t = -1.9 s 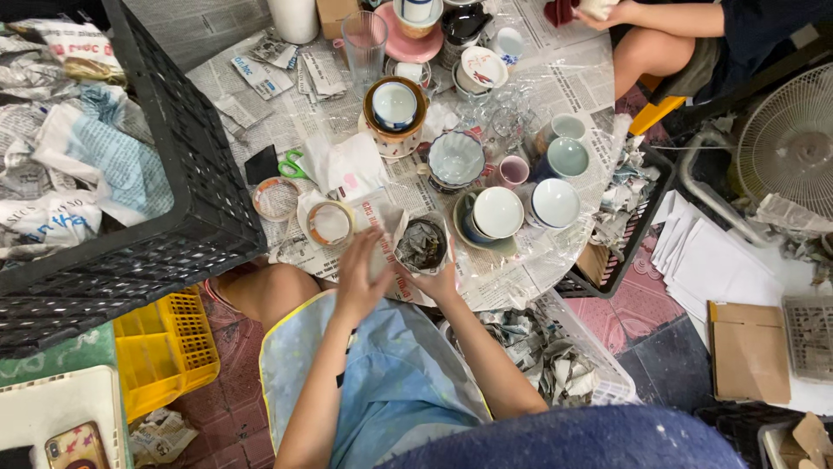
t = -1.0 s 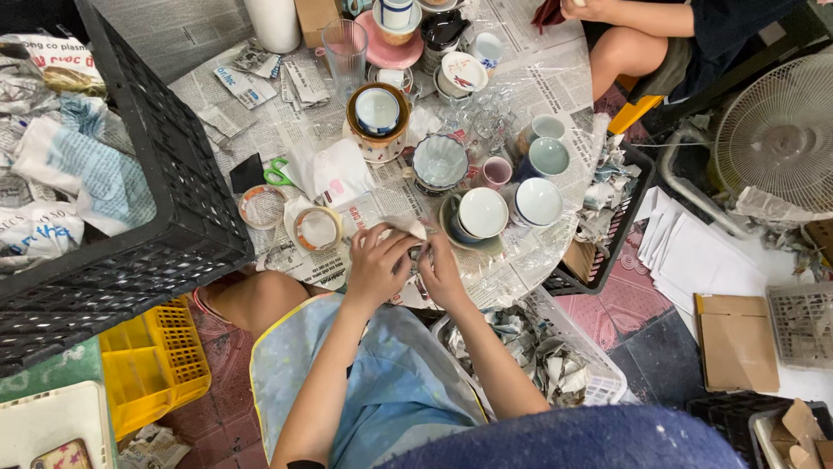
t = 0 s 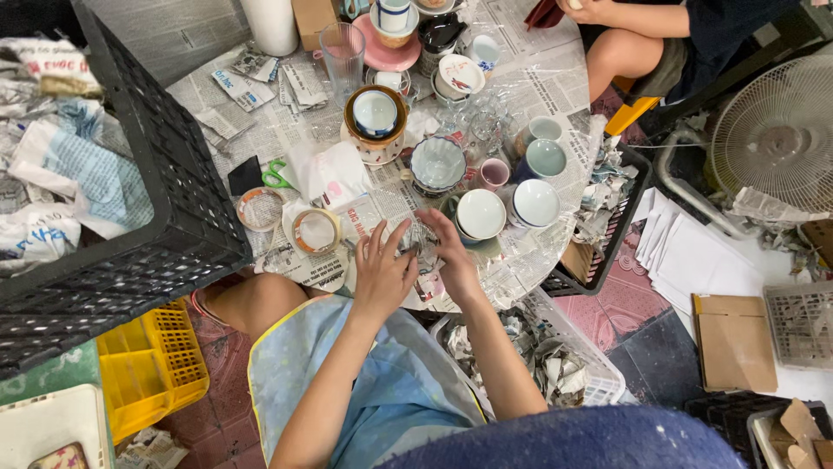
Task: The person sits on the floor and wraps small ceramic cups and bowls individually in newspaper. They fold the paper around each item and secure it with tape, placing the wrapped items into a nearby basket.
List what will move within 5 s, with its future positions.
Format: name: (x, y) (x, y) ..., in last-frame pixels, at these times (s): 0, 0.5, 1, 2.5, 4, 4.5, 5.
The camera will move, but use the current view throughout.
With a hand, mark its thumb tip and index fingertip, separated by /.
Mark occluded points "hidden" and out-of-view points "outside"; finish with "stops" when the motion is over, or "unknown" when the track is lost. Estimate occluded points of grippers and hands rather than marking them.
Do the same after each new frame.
dark cup wrapped in newspaper: (416, 245) (411, 250) (384, 252) (380, 249) (585, 23) (542, 48) (515, 56)
left hand: (415, 262)/(414, 250) (421, 286)/(381, 238) (390, 285)/(386, 270) (395, 277)/(370, 237) (426, 148)/(398, 109) (407, 163)/(401, 141) (353, 194)/(340, 174)
right hand: (436, 253)/(427, 210) (424, 251)/(413, 223) (418, 284)/(418, 238) (368, 261)/(377, 225) (548, 50)/(609, 11) (515, 65)/(563, 43) (424, 117)/(434, 92)

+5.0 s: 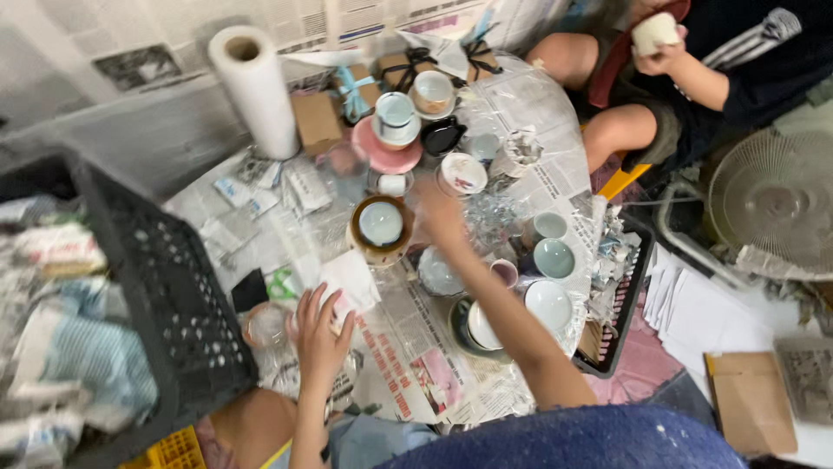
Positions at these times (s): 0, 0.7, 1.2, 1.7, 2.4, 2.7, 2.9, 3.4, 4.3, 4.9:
small blue and white bowl: (380, 223) (389, 308) (379, 376) (382, 380) (386, 380) (388, 377) (388, 372) (383, 368) (390, 368) (385, 356)
white tissue: (284, 333) (284, 333) (284, 333) (284, 333) (284, 333) (284, 333) (284, 333) (393, 365) (380, 387) (319, 360)
left hand: (354, 318)/(339, 298) (340, 422)/(325, 401) (288, 353)/(285, 324) (312, 360)/(306, 346) (339, 394)/(332, 377) (405, 410)/(366, 365) (376, 402)/(368, 358) (314, 336)/(313, 324) (402, 407)/(373, 368) (386, 389)/(360, 356)
right hand: (420, 218)/(428, 194) (399, 329)/(398, 331) (387, 409)/(379, 388) (379, 418)/(374, 398) (344, 410)/(344, 382) (398, 385)/(390, 369) (381, 400)/(380, 384) (405, 354)/(405, 347) (399, 383)/(386, 371) (383, 391)/(390, 376)

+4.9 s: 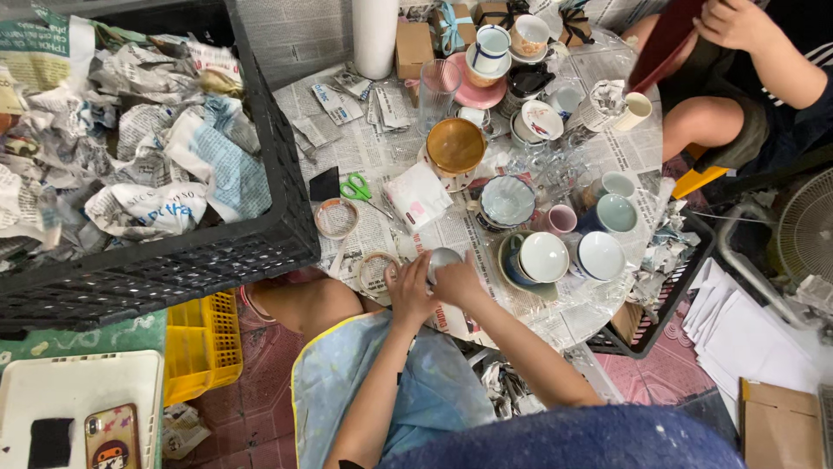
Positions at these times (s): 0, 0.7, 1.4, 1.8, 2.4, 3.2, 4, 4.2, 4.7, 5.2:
small blue and white bowl: (442, 266) (434, 262) (434, 262) (434, 262) (434, 262) (434, 262) (434, 262) (437, 262) (444, 264) (461, 277)
white tissue: (391, 248) (341, 221) stops
crumpled newspaper sheet with blue lettering: hidden hidden hidden hidden hidden (548, 402) (471, 311) (449, 306) (360, 259) (346, 263)
left hand: (440, 289)/(426, 252) (434, 284)/(410, 249) (434, 294)/(406, 255) (400, 284)/(393, 255) (501, 317)/(499, 287) (526, 383)/(534, 369) (464, 324)/(452, 289) (432, 339)/(423, 293) (393, 306)/(373, 293) (363, 297)/(382, 314)
right hand: (435, 293)/(443, 284) (346, 209)/(341, 204) (372, 226)/(372, 201) (472, 302)/(476, 282) (570, 373)/(574, 364) (547, 406)/(543, 401) (528, 297)/(530, 290) (508, 257)/(513, 251) (450, 275)/(459, 252) (478, 294)/(474, 274)

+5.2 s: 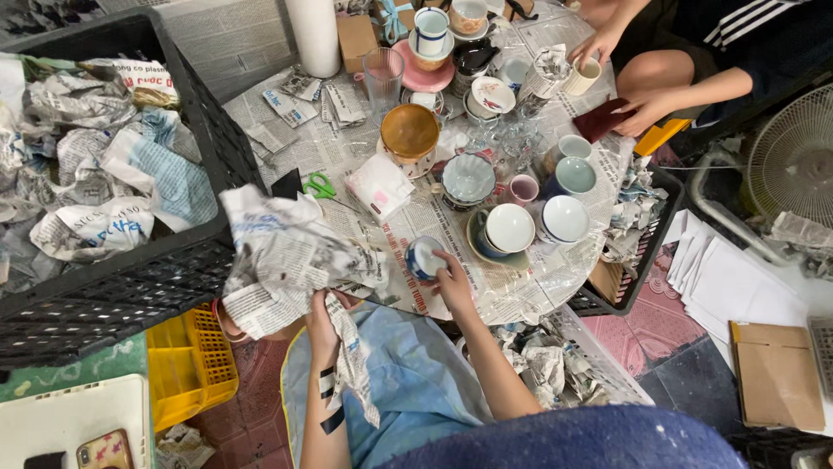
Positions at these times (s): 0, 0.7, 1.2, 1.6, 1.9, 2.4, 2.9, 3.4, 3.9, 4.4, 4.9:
small blue and white bowl: (424, 258) (434, 292) (431, 275) (418, 279) (425, 271) (423, 272) (423, 269) (422, 265) (418, 266) hidden hidden
crumpled newspaper sheet with blue lettering: (297, 258) (371, 270) (377, 266) (364, 265) (363, 267) (380, 259) (373, 259) (375, 257) (378, 261) (418, 260) (418, 259)
left hand: (319, 289)/(341, 303) (387, 297)/(396, 303) (367, 294)/(388, 293) (346, 287)/(364, 282) (347, 290)/(363, 285) (400, 277)/(389, 260) (415, 260)/(418, 252) (371, 278)/(340, 254) (360, 262)/(357, 254) (420, 283)/(422, 274) (432, 303)/(426, 293)
right hand: (439, 272)/(433, 253) (436, 285)/(434, 264) (448, 268)/(449, 254) (433, 276)/(436, 262) (440, 269)/(444, 254) (433, 270)/(437, 261) (417, 310)/(420, 270) (414, 281)/(417, 262) (413, 277)/(410, 271) (439, 280)/(438, 249) (427, 285)/(414, 266)

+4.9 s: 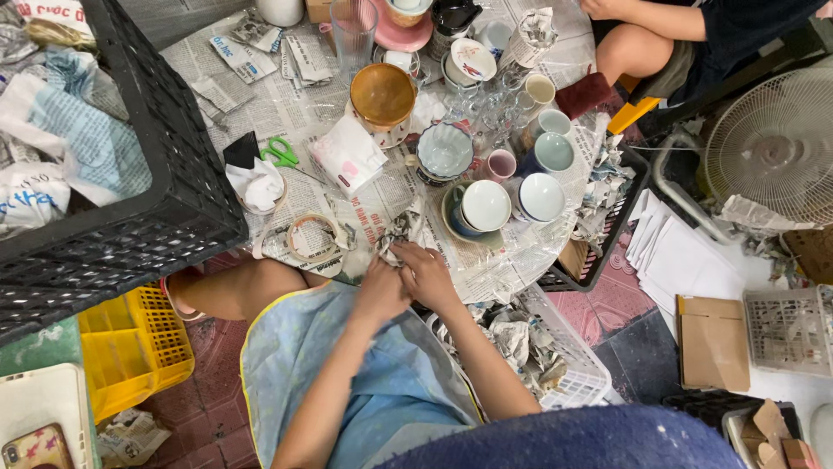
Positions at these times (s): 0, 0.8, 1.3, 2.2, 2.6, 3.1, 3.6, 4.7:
crumpled newspaper sheet with blue lettering: (397, 240) (394, 243) (403, 242) (395, 254) (409, 255) (408, 254) (395, 256) (401, 257)
left hand: (410, 285)/(404, 275) (388, 273)/(387, 265) (404, 280)/(389, 253) (399, 279)/(388, 246) (406, 276)/(398, 243) (408, 265)/(402, 253) (401, 272)/(385, 241) (394, 267)/(390, 255)
right hand: (406, 267)/(393, 247) (401, 268)/(401, 259) (427, 252)/(429, 236) (413, 265)/(405, 257) (428, 262)/(433, 246) (420, 255)/(422, 251) (409, 261)/(408, 253) (399, 257)/(409, 238)

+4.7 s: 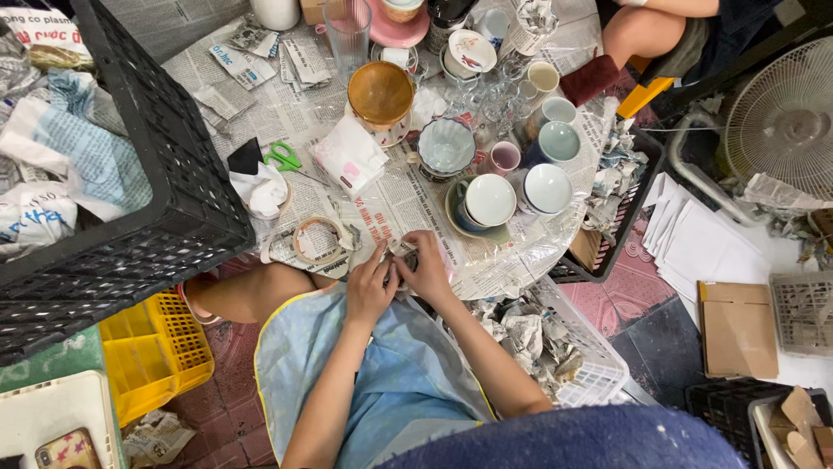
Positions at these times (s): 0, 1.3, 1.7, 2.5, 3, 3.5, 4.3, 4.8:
crumpled newspaper sheet with blue lettering: (400, 258) (391, 232) (391, 232) (383, 247) (384, 258) (386, 268) (383, 266) (378, 270)
newspaper piece with pale blue patch: hidden hidden (448, 301) (345, 231) (400, 239) (385, 180) (385, 216) (386, 223)
left hand: (394, 267)/(389, 256) (425, 286)/(426, 278) (456, 309)/(442, 262) (331, 223)/(326, 200) (373, 230)/(388, 210) (371, 190)/(380, 157) (379, 231)/(374, 226) (383, 259)/(368, 233)
right hand: (399, 258)/(408, 238) (477, 331)/(478, 335) (464, 280)/(462, 262) (389, 239)/(390, 225) (395, 255)/(397, 234) (391, 246)/(395, 242) (390, 258)/(396, 244) (392, 258)/(387, 240)

